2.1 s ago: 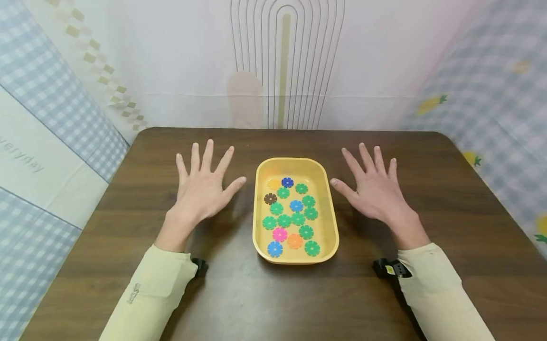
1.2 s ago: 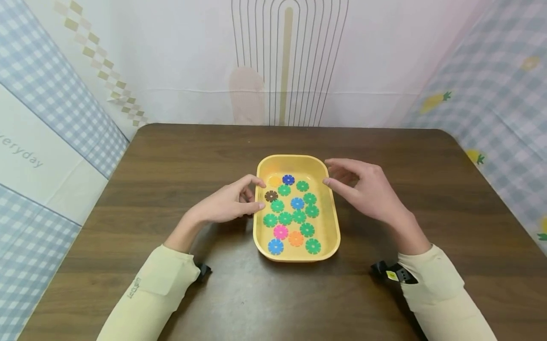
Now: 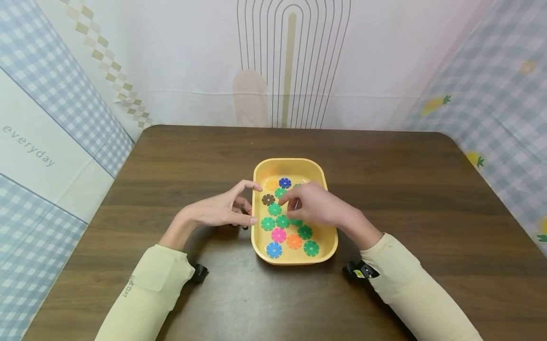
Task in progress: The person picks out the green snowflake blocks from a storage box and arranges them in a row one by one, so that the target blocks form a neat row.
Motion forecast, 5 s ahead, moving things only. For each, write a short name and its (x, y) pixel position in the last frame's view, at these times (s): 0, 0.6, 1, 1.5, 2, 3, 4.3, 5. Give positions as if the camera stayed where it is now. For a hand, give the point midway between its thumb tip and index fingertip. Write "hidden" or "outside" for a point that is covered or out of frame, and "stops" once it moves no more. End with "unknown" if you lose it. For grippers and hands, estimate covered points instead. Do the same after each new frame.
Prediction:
green snowflake block: (283, 222) (283, 222) (283, 222) (281, 222) (280, 221) (318, 188) (336, 186) (336, 193)
right hand: (285, 212) (282, 222) (282, 223) (281, 225) (280, 221) (320, 189) (338, 185) (338, 192)

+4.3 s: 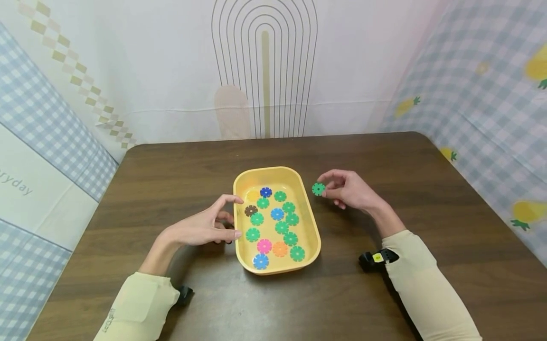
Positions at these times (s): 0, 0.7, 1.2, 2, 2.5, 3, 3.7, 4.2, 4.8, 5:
right hand: (321, 188) (323, 195) (323, 196) (325, 197) (324, 189) (311, 183) (281, 196) (259, 217) (251, 231) (249, 233)

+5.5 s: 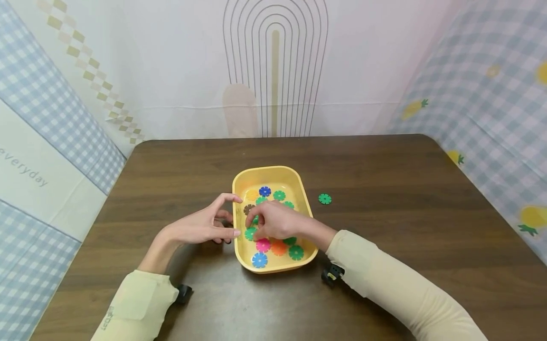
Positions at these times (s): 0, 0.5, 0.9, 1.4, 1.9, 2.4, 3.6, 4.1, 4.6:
green snowflake block: (251, 234) (251, 233) (250, 234) (255, 211) (269, 198) (286, 193) (311, 190) (323, 187) (333, 189)
right hand: (251, 233) (252, 234) (250, 235) (257, 212) (271, 199) (288, 194) (314, 190) (326, 188) (336, 190)

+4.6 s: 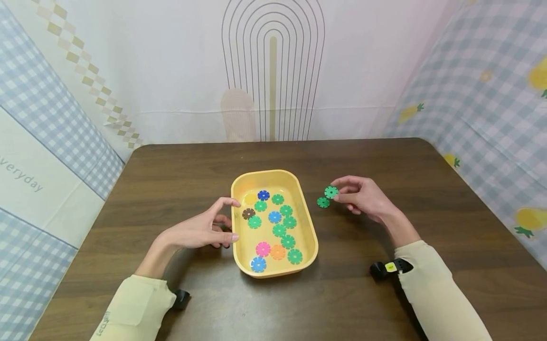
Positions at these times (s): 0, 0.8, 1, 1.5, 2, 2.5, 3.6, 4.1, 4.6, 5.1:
right hand: (334, 192) (339, 200) (339, 200) (339, 200) (340, 199) (321, 195) (263, 217) (256, 221) stops

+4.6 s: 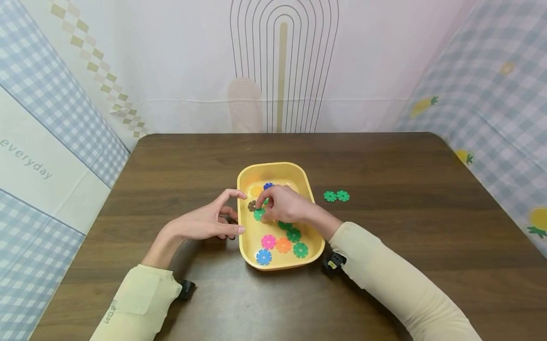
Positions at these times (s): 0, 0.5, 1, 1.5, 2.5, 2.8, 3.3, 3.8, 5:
green snowflake block: (260, 215) (260, 215) (260, 214) (261, 215) (256, 210) (258, 207) (265, 200) (284, 191) (341, 184)
right hand: (261, 215) (262, 214) (262, 214) (263, 215) (259, 209) (261, 206) (265, 200) (286, 192) (343, 184)

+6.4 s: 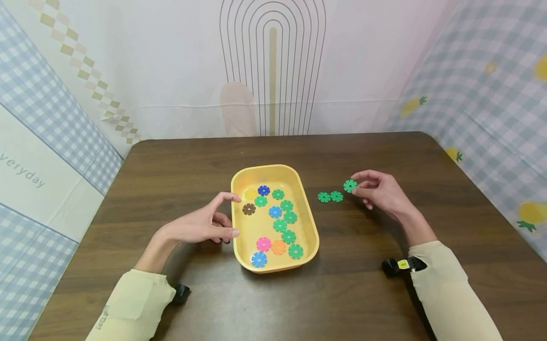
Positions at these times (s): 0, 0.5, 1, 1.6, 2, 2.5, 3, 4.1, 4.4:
right hand: (354, 186) (354, 190) (354, 191) (354, 193) (355, 194) (355, 189) (316, 196) (262, 199) (261, 199)

